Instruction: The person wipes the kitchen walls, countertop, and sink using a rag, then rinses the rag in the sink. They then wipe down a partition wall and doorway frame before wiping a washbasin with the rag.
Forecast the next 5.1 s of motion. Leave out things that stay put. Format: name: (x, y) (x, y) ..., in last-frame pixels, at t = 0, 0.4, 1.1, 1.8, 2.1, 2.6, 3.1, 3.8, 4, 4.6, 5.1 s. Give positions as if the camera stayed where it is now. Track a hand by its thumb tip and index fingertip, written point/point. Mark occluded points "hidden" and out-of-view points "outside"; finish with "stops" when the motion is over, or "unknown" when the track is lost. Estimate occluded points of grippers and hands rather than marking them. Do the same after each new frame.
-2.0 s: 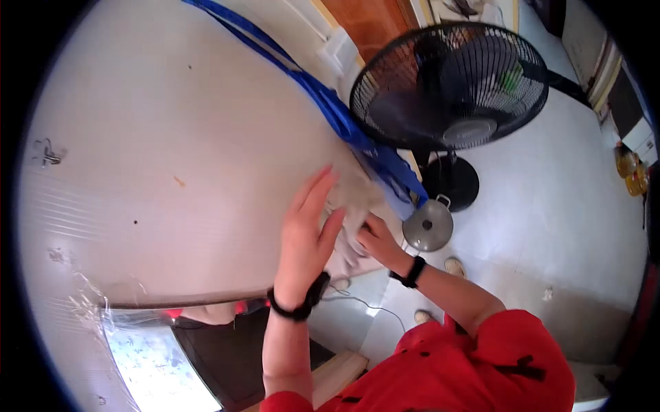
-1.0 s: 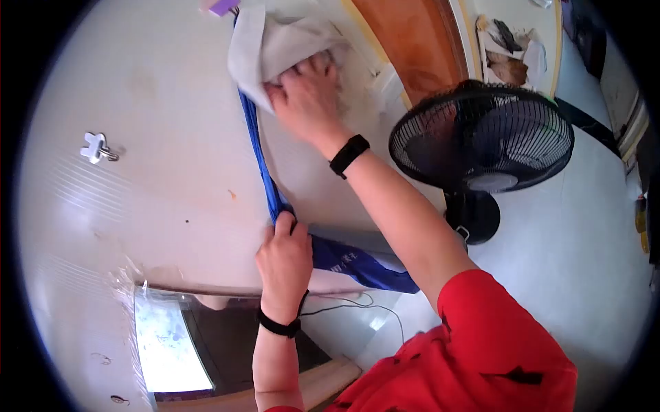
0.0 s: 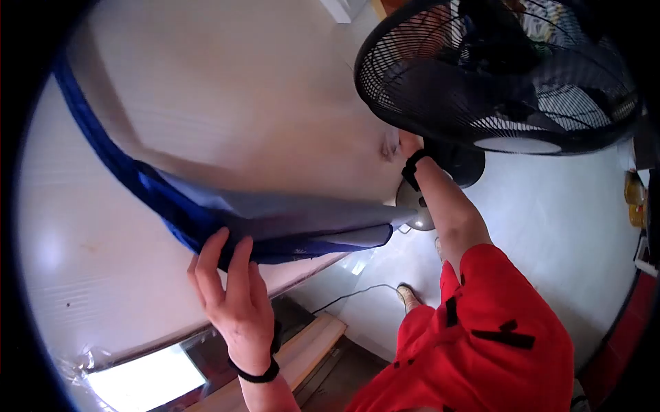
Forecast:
off-white rag: (392, 144) (408, 155) (429, 135) (408, 253) (517, 334) (561, 355) (581, 348) hidden hidden hidden hidden
blue apron: (253, 225) (233, 262) (272, 280) (299, 216) (329, 186) (358, 131) stops
left hand: (246, 266)/(247, 242) (228, 275)/(214, 271) (246, 277)/(234, 274) (260, 297)/(271, 290) (284, 312)/(291, 310) (504, 339)/(524, 325) (585, 346)/(597, 326) unknown
right hand: (402, 121)/(394, 121) (398, 153)/(392, 154) (422, 133)/(414, 133) (419, 239)/(407, 236) (564, 346)/(564, 329) (567, 356)/(572, 338) (586, 357)/(603, 344) unknown

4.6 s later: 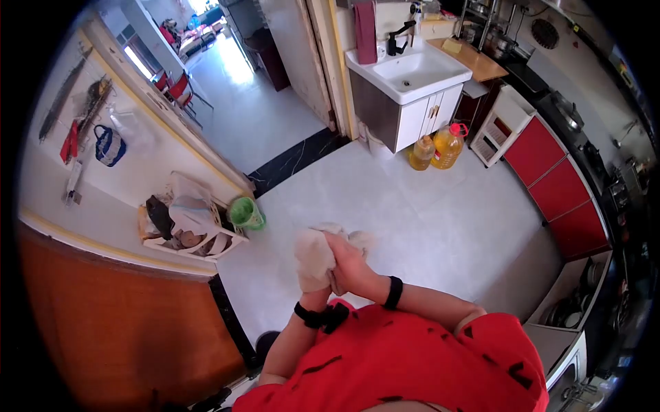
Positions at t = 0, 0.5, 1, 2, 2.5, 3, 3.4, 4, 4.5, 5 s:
off-white rag: (322, 254) (295, 147) (324, 96) (404, 121) (391, 149) (379, 97) (376, 130) (364, 81) (365, 121) (357, 67)
left hand: (326, 244)/(330, 231) (281, 133)/(288, 131) (329, 82)/(328, 88) (401, 118)/(398, 118) (389, 141)/(390, 142) (386, 98)/(381, 94) (373, 126)/(373, 126) (365, 80)/(358, 78) (362, 115)/(364, 117) (357, 68)/(351, 63)
right hand: (328, 255)/(317, 232) (379, 158)/(375, 148) (420, 111)/(418, 107) (403, 90)/(399, 89) (405, 89)/(402, 91) (403, 90)/(403, 92) (409, 93)/(410, 95) (403, 91)/(403, 94) stops

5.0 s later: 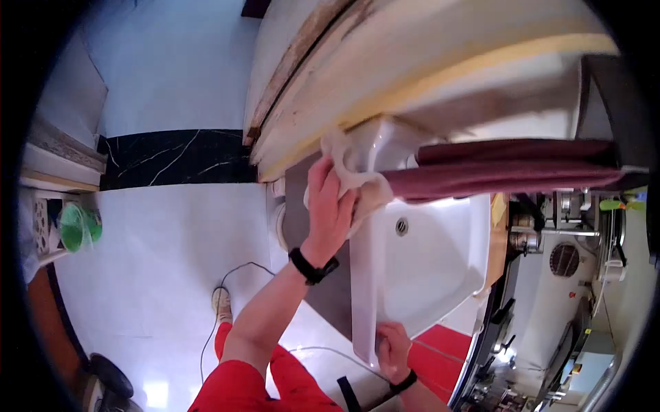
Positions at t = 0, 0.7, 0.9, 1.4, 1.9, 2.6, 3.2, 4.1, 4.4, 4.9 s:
off-white rag: (356, 185) (367, 307) (365, 333) (386, 340) (419, 315) (454, 295) (457, 299) (483, 211) (483, 277) (476, 243)
left hand: (353, 188)/(352, 159) (377, 330)/(383, 312) (366, 357)/(376, 343) (399, 348)/(410, 340) (435, 314)/(439, 309) (461, 289)/(464, 283) (458, 299)/(462, 288) (484, 222)/(482, 206) (483, 283)/(484, 268) (479, 239)/(479, 237)
right hand: (383, 337)/(379, 329) (383, 330)/(385, 320) (399, 341)/(400, 336) (383, 398)/(381, 394) (389, 398)/(389, 394) (414, 389)/(413, 385) (416, 374)/(414, 371) (426, 379)/(423, 376) (433, 367)/(430, 363) (430, 373)/(428, 369)

